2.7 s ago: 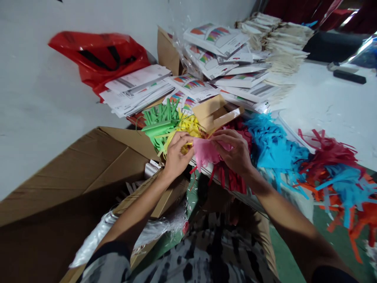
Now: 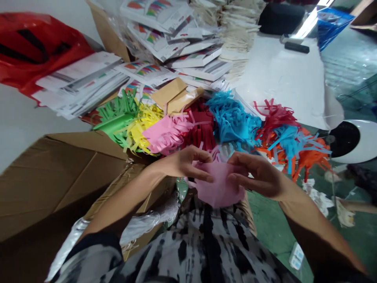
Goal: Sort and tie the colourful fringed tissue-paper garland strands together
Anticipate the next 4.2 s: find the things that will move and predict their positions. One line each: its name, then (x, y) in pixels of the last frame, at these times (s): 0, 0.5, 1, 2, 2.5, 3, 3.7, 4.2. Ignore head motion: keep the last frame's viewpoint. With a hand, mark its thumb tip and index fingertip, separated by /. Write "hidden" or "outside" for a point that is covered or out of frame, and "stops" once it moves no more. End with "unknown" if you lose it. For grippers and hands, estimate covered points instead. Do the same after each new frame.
pink fringed tissue-paper sheet: (217, 182) (228, 172) (236, 169) (232, 169) (232, 169) (236, 169) (231, 168) (232, 172)
left hand: (216, 185)/(204, 177) (211, 153)/(207, 138) (222, 181)/(233, 170) (221, 162)/(218, 164) (225, 160)/(223, 154) (234, 188)/(239, 177) (203, 160)/(203, 161) (226, 186)/(238, 181)
right hand: (227, 181)/(227, 177) (255, 182)/(265, 191) (251, 173)/(252, 160) (243, 169)/(246, 176) (242, 168)/(246, 174) (283, 172)/(277, 167) (248, 188)/(242, 180) (244, 188)/(240, 179)

